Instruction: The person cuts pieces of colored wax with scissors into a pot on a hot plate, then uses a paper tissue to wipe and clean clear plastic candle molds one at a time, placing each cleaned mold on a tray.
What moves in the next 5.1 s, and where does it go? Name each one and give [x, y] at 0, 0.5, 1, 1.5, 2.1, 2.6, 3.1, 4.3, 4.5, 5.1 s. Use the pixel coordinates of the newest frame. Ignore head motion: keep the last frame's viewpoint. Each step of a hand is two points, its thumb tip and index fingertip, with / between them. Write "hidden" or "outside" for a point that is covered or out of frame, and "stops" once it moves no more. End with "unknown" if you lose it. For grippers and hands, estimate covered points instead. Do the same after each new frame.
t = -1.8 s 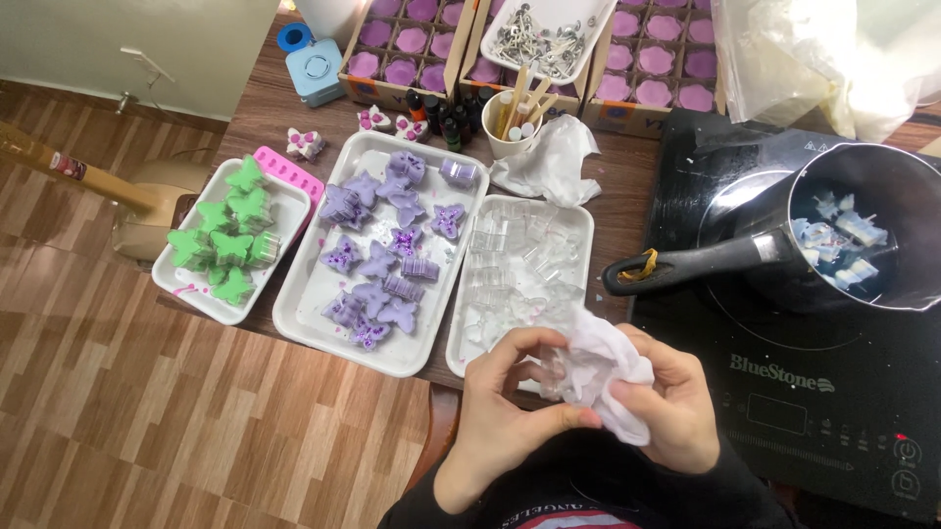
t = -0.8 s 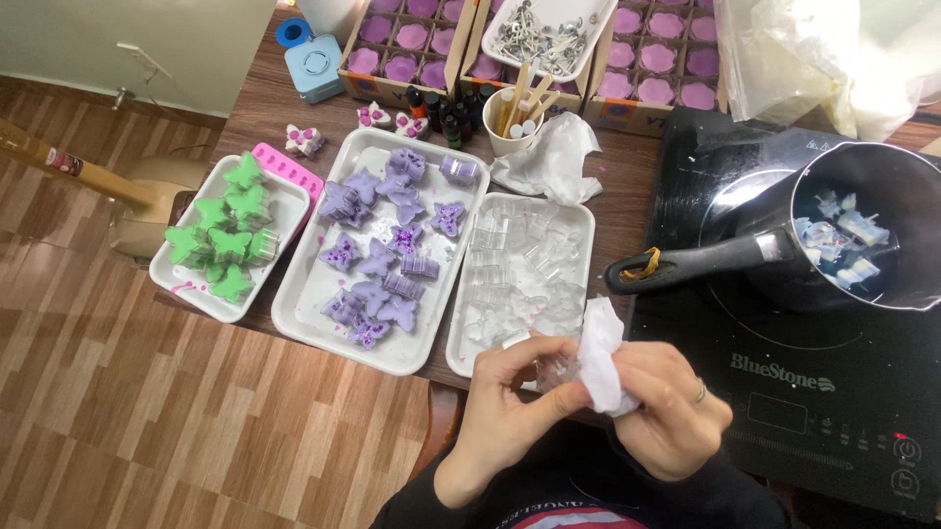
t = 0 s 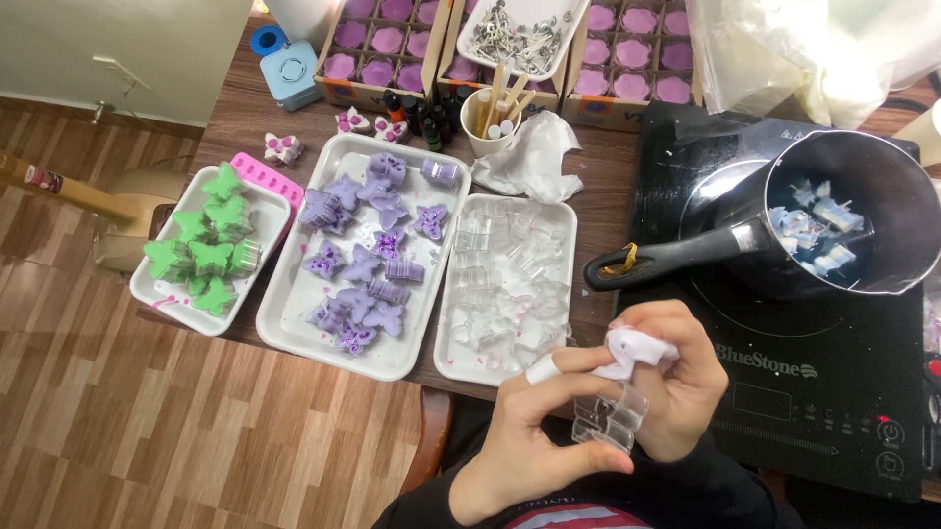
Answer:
crumpled white paper tissue: [637, 351] [599, 338] [650, 349] [590, 376] [591, 390] [596, 388] [600, 384] [608, 397] stops
clear plastic butterfly mold: [609, 416] [577, 381] [546, 387] [557, 390] [546, 379] [551, 378] [552, 375] [551, 381] [555, 381] [548, 376]
left hand: [634, 471]/[621, 397] [597, 421]/[582, 361] [561, 431]/[525, 359] [575, 428]/[564, 358] [569, 418]/[561, 354] [569, 413]/[566, 349] [572, 408]/[566, 347] [569, 415]/[570, 357] [573, 416]/[574, 358] [564, 407]/[564, 354]
right hand: [630, 340]/[636, 330] [614, 359]/[593, 303] [661, 342]/[669, 322] [590, 408]/[583, 368] [590, 387]/[582, 350] [587, 382]/[577, 351] [584, 379]/[580, 349] [590, 393]/[582, 362] [589, 375]/[589, 355] [585, 391]/[581, 359]

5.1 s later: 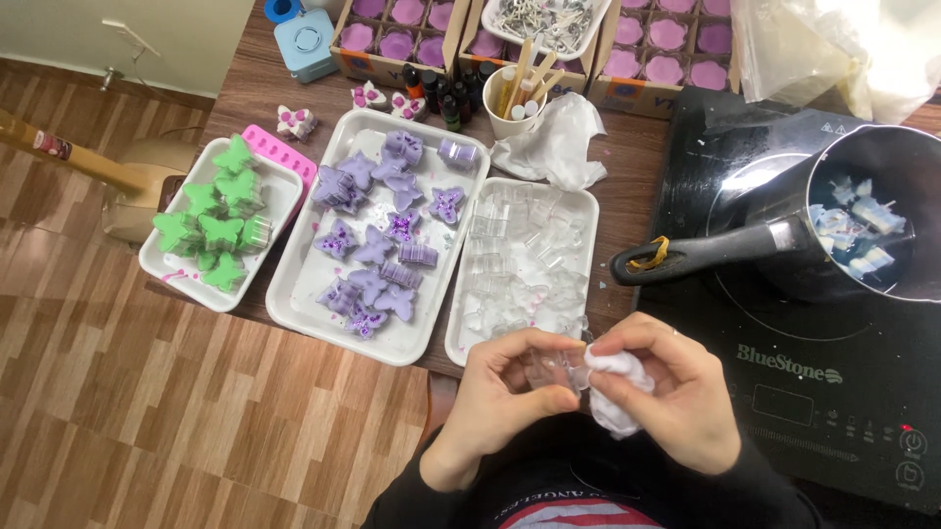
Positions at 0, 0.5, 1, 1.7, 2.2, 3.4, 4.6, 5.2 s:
crumpled white paper tissue: [617, 388] [620, 385] [613, 386] [593, 361] [600, 369] [606, 377] [618, 368] [611, 374]
clear plastic butterfly mold: [559, 370] [580, 376] [583, 368] [564, 358] [572, 355] [573, 366] [577, 363] [582, 340]
left hand: [576, 403]/[576, 348] [596, 404]/[599, 347] [599, 393]/[607, 341] [544, 353]/[575, 323] [550, 362]/[578, 325] [592, 389]/[579, 323] [580, 387]/[579, 331] [576, 381]/[569, 323]
right hand: [597, 387]/[594, 354] [627, 314]/[624, 317] [621, 313]/[613, 320] [581, 356]/[597, 332] [600, 358]/[616, 334] [630, 356]/[590, 316] [669, 356]/[648, 333] [600, 378]/[603, 352]

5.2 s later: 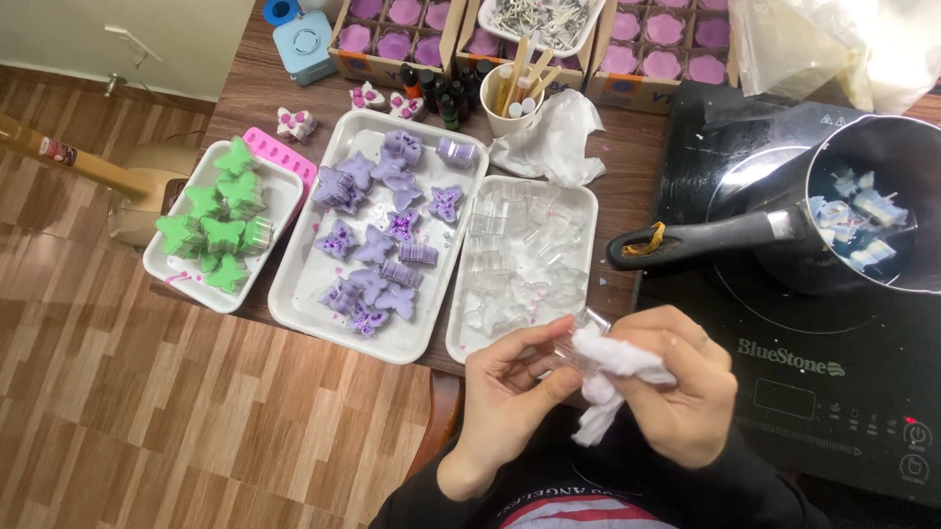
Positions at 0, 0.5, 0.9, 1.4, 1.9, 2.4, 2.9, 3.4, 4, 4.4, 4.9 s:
crumpled white paper tissue: [613, 370] [624, 371] [622, 369] [633, 370] [603, 378] [657, 352] [606, 361] [633, 328] [629, 367] [642, 339] [643, 343]
clear plastic butterfly mold: [584, 336] [584, 335] [569, 327] [568, 337] [555, 333] [589, 375] [578, 367] [572, 344] [586, 344] [591, 371] [605, 388]
left hand: [577, 378]/[570, 320] [582, 379]/[574, 318] [575, 369]/[552, 309] [588, 370]/[559, 318] [570, 354]/[543, 310] [587, 403]/[585, 340] [576, 399]/[572, 341] [545, 362]/[564, 337] [593, 386]/[584, 364] [594, 408]/[576, 383] [613, 429]/[593, 349]
right hand: [602, 374]/[604, 349] [598, 362]/[600, 344] [604, 372]/[596, 333] [620, 362]/[598, 345] [596, 383]/[590, 328] [705, 327]/[638, 285] [609, 361]/[587, 300] [635, 370]/[644, 276] [591, 375]/[638, 329] [632, 328]/[639, 313] [634, 346]/[634, 325]

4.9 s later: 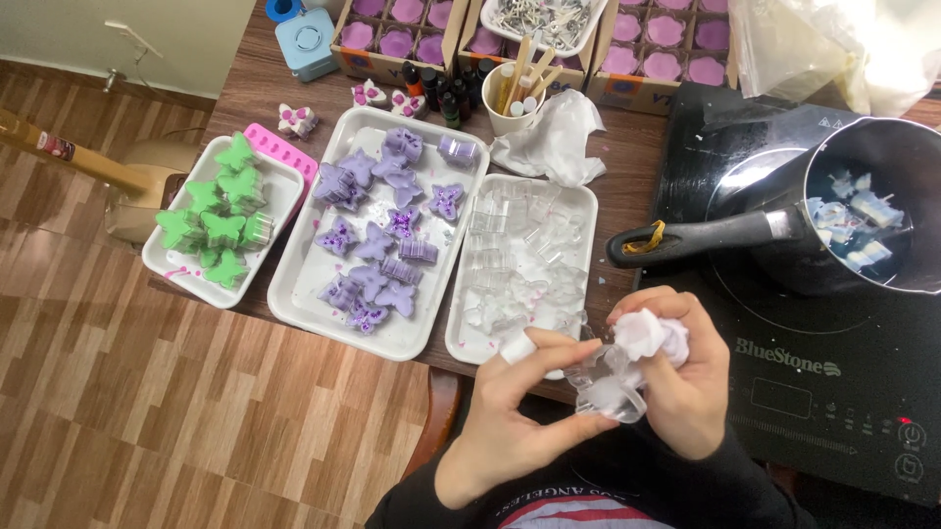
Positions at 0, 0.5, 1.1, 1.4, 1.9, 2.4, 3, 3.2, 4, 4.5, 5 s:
crumpled white paper tissue: [644, 341] [607, 377] [680, 374] [772, 351] [766, 346] [736, 336] [685, 377] [794, 361] [738, 359] [729, 357] [637, 404]
clear plastic butterfly mold: [606, 385] [576, 350] [575, 332] [655, 338] [680, 316] [667, 325] [652, 316] [671, 328] [674, 320] stops
clear plastic butterfly mold: hidden hidden hidden hidden hidden hidden hidden hidden [491, 323] [510, 340] [592, 360]
left hand: [613, 426]/[594, 346] [594, 384]/[557, 333] [581, 362]/[559, 308] [640, 360]/[631, 308] [669, 340]/[652, 300] [629, 333]/[647, 303] [642, 347]/[626, 299] [657, 349]/[647, 308] [515, 324]/[477, 287] [513, 340]/[515, 316] [569, 372]/[572, 343]
right hand: [635, 344]/[635, 323] [633, 347]/[589, 310] [678, 367]/[678, 356] [820, 310]/[783, 324] [802, 334]/[792, 307] [747, 324]/[766, 331] [677, 368]/[704, 355] [816, 360]/[854, 333] [739, 345]/[763, 358] [736, 344]/[756, 344] [592, 399]/[630, 370]

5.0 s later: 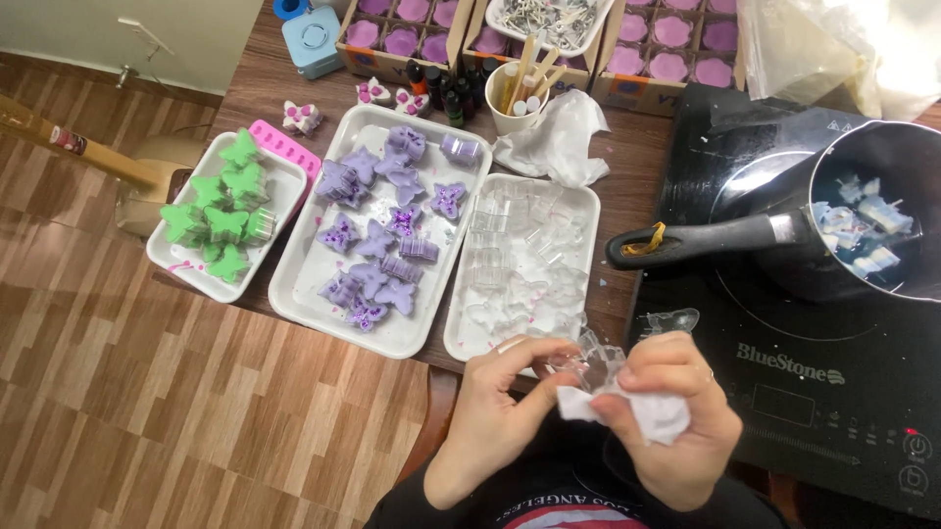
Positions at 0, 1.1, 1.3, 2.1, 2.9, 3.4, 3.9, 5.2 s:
crumpled white paper tissue: [635, 410] [636, 373] [628, 376] [617, 394] [598, 393] [685, 345] [606, 380] [663, 362]
clear plastic butterfly mold: [591, 364] [588, 379] [594, 371] [583, 361] [590, 337] [604, 362] [555, 372] [598, 359]
left hand: [568, 377]/[572, 347] [579, 371]/[594, 352] [576, 364]/[587, 336] [585, 393]/[583, 327] [574, 374]/[571, 314] [581, 377]/[584, 328] [592, 413]/[566, 337] [597, 383]/[583, 334]
right hand: [590, 404]/[629, 376] [643, 355]/[623, 340] [630, 363]/[598, 338] [613, 384]/[607, 348] [595, 374]/[603, 354] [730, 322]/[720, 314] [613, 395]/[608, 375] [676, 353]/[654, 348]

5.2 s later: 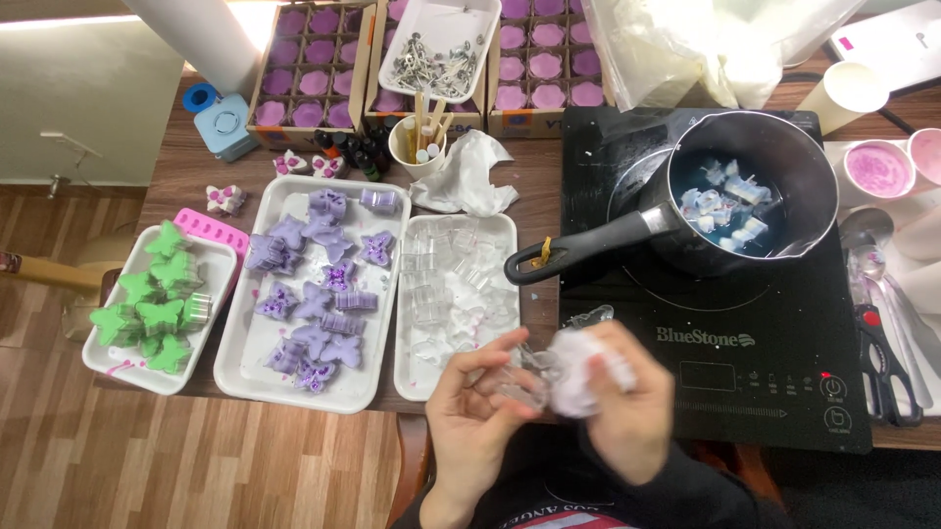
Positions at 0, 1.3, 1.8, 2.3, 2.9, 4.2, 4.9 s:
crumpled white paper tissue: [582, 369] [690, 352] [657, 354] [583, 370] [549, 375] [571, 368] [584, 375]
clear plastic butterfly mold: [526, 378] [591, 344] [591, 344] hidden hidden hidden hidden
clear plastic butterfly mold: hidden [513, 349] [509, 354] [537, 400] [505, 374] [519, 367] [534, 368]
left hand: [526, 400]/[508, 357] [503, 364]/[486, 331] [519, 368]/[499, 330] [544, 423]/[533, 365] [528, 397]/[512, 340] [536, 394]/[520, 331] [548, 398]/[533, 346]
right hand: [590, 359]/[575, 357] [722, 344]/[689, 345] [685, 344]/[653, 327] [588, 370]/[591, 344] [567, 395]/[542, 361] [601, 397]/[559, 335] [577, 383]/[582, 352]

